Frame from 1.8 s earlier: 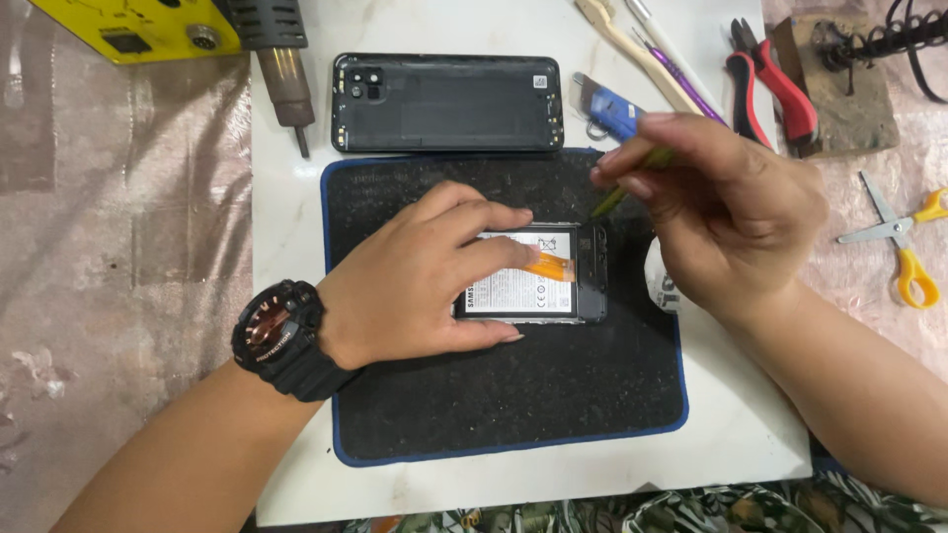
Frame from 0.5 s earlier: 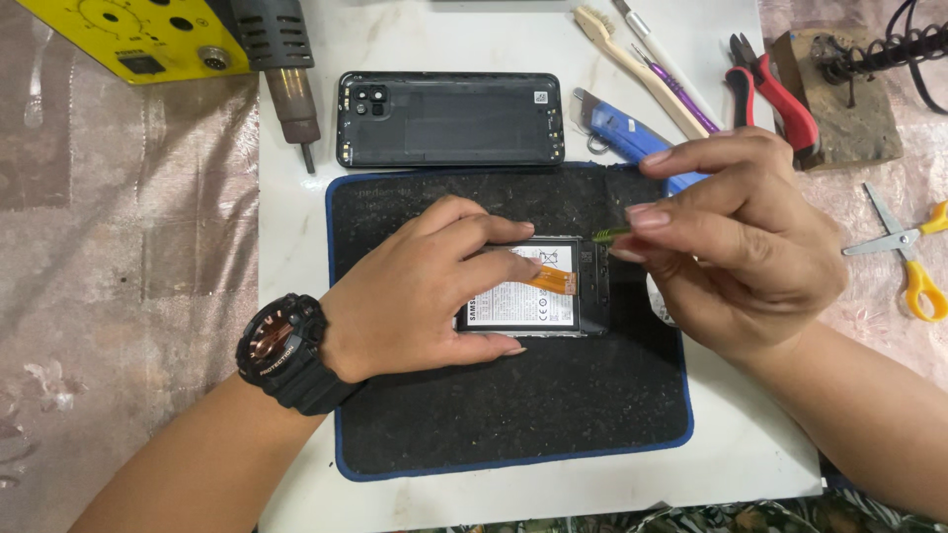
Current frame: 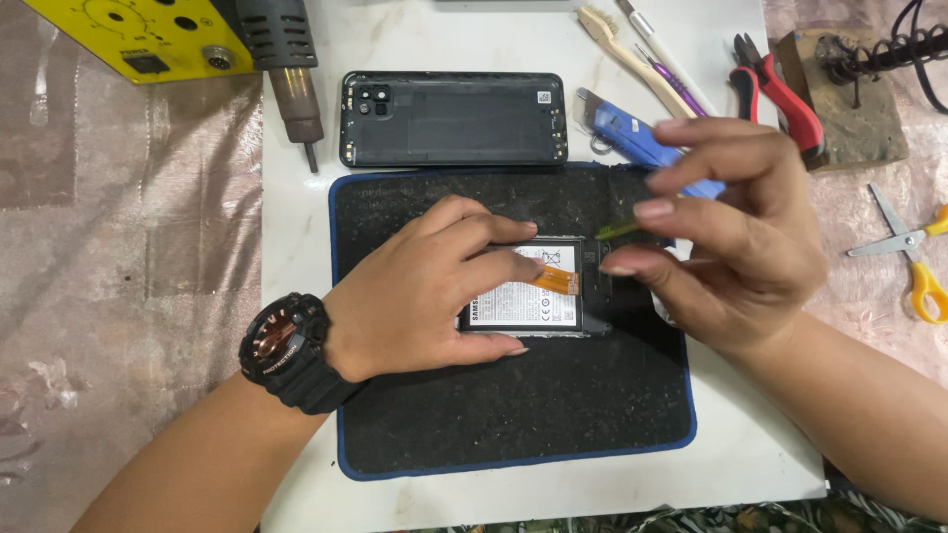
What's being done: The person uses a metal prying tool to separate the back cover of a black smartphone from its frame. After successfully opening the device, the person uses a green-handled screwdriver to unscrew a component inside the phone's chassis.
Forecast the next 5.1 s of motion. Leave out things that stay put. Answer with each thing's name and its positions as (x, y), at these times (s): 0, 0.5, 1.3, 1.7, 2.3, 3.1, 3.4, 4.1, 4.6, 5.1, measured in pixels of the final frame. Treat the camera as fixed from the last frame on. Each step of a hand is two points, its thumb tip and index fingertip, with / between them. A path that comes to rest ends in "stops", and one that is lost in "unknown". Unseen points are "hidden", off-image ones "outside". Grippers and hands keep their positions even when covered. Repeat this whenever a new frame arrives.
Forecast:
green-handled screwdriver: (637, 224) (637, 219) (650, 201) (641, 227) (639, 226) (630, 224) (638, 225) (637, 228) (647, 232) (640, 224)
right hand: (617, 246)/(636, 210) (654, 212)/(645, 195) (657, 193)/(668, 163) (633, 240)/(658, 216) (628, 229)/(647, 201) (643, 223)/(635, 210) (634, 224)/(645, 204) (634, 249)/(650, 210) (636, 249)/(652, 214) (638, 229)/(658, 185)

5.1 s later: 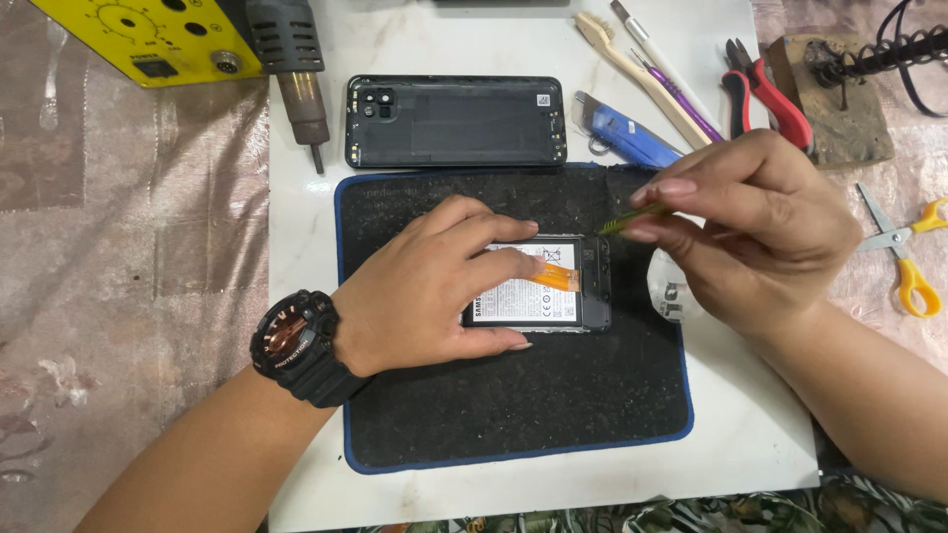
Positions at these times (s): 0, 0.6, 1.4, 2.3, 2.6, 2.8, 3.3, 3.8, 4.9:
green-handled screwdriver: (637, 218) (660, 198) (646, 222) (670, 179) (672, 179) (671, 184) (690, 201) (662, 199) hidden
black phone back cover: (455, 121) (455, 121) (455, 121) (460, 118) (466, 123) (482, 152) (484, 165) stops
left hand: (516, 347)/(535, 264) (517, 347)/(533, 268) (506, 281)/(512, 261) (516, 154)/(513, 124) (491, 176)/(490, 165) (506, 206)/(509, 198) (532, 244)/(547, 216) (556, 341)/(570, 265) (551, 348)/(559, 265)
right hand: (635, 223)/(653, 178) (685, 197)/(693, 151) (695, 216)/(745, 172) (662, 188)/(684, 192) (671, 178)/(697, 179) (687, 181)/(714, 174) (692, 204)/(720, 159) (668, 193)/(685, 168) (618, 217)/(648, 201)

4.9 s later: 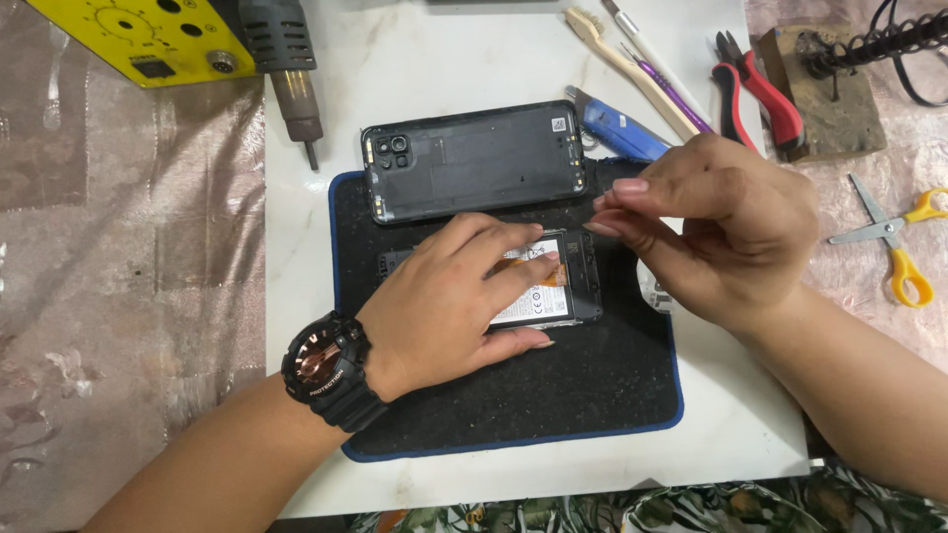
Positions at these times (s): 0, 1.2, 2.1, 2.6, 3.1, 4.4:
green-handled screwdriver: hidden (621, 220) (622, 216) (616, 221) (617, 220) (672, 194)
left hand: (542, 343)/(549, 261) (543, 343)/(550, 261) (542, 344)/(552, 262) (542, 343)/(552, 260) (542, 344)/(552, 261) (535, 303)/(541, 244)
right hand: (604, 214)/(631, 197) (613, 221)/(638, 203) (629, 220)/(640, 203) (613, 211)/(638, 178) (618, 215)/(625, 200) (621, 218)/(703, 155)

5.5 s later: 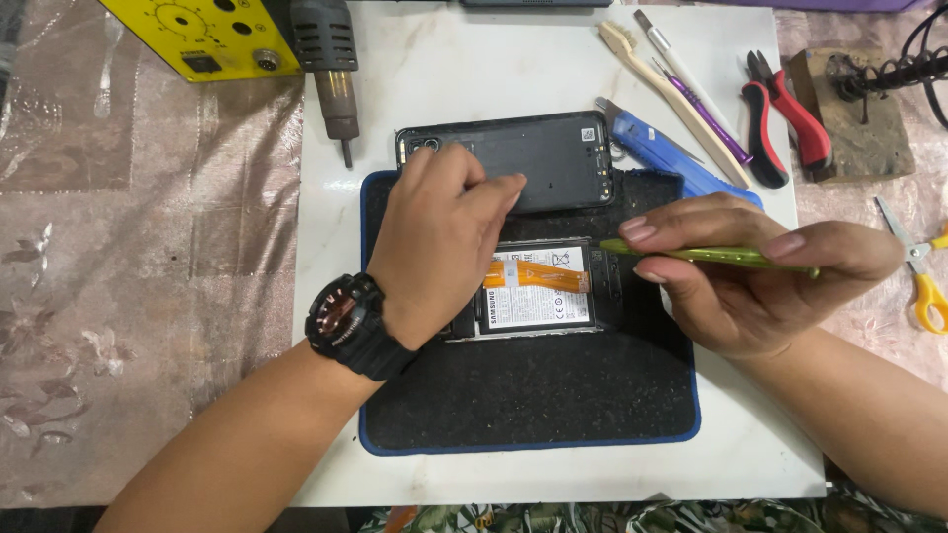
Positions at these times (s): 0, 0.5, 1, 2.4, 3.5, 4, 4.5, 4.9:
green-handled screwdriver: (702, 255) (713, 189) (705, 215) (646, 271) (658, 242) (660, 249) stops
left hand: (516, 200)/(521, 180) (556, 277)/(575, 230) (552, 334)/(575, 278) stops
right hand: (655, 256)/(753, 236) (670, 220)/(757, 122) (675, 236)/(755, 169) (652, 297)/(682, 281) (686, 243)/(680, 217) (685, 254)/(683, 234) (657, 266)/(676, 241) (661, 256)/(678, 233)

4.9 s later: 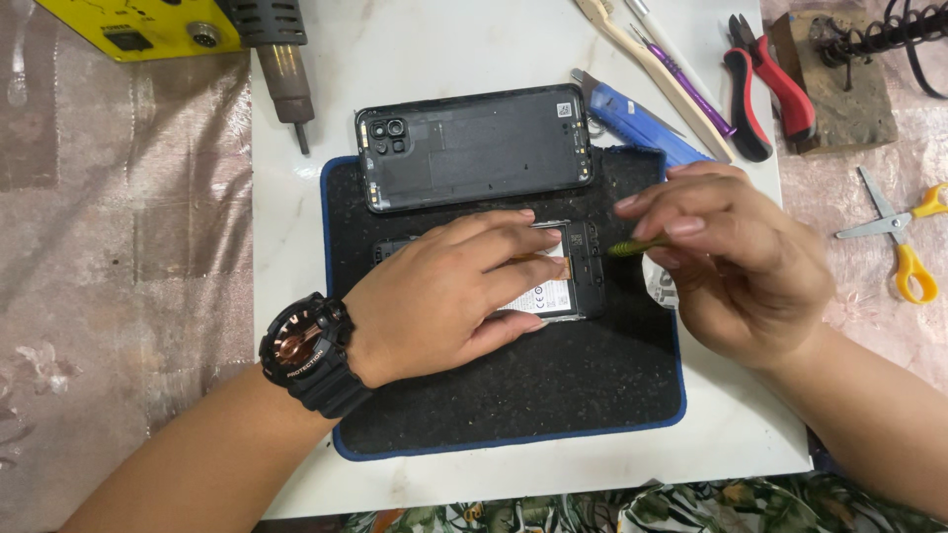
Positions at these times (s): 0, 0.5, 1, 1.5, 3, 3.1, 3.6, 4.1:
green-handled screwdriver: (643, 244) (646, 241) (654, 236) (646, 247) (645, 247) (655, 235) (691, 232) (684, 231)
right hand: (646, 246)/(665, 224) (670, 249)/(677, 217) (665, 245)/(676, 215) (669, 252)/(668, 238) (651, 264)/(674, 232) (635, 265)/(680, 215) (663, 257)/(743, 184) (655, 243)/(706, 179)

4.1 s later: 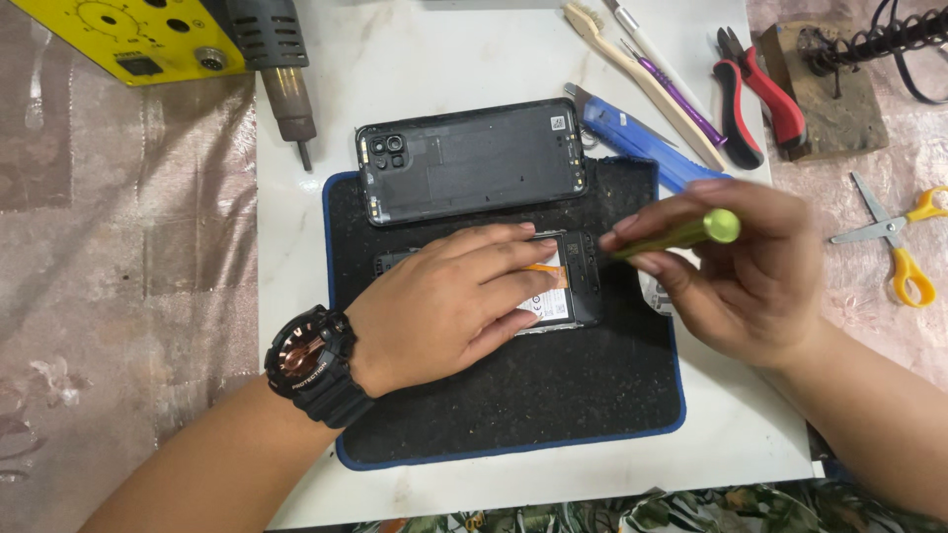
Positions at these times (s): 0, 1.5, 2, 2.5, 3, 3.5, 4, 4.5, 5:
green-handled screwdriver: (675, 237) (634, 270) (636, 242) (630, 251) (624, 261) (629, 255) (633, 250) (618, 261) (625, 253)
right hand: (649, 249)/(693, 187) (616, 302)/(667, 264) (613, 256)/(661, 221) (615, 269)/(640, 252) (631, 283)/(652, 254) (634, 264)/(649, 232) (636, 261)/(650, 233) (625, 275)/(635, 251) (636, 261)/(648, 237)

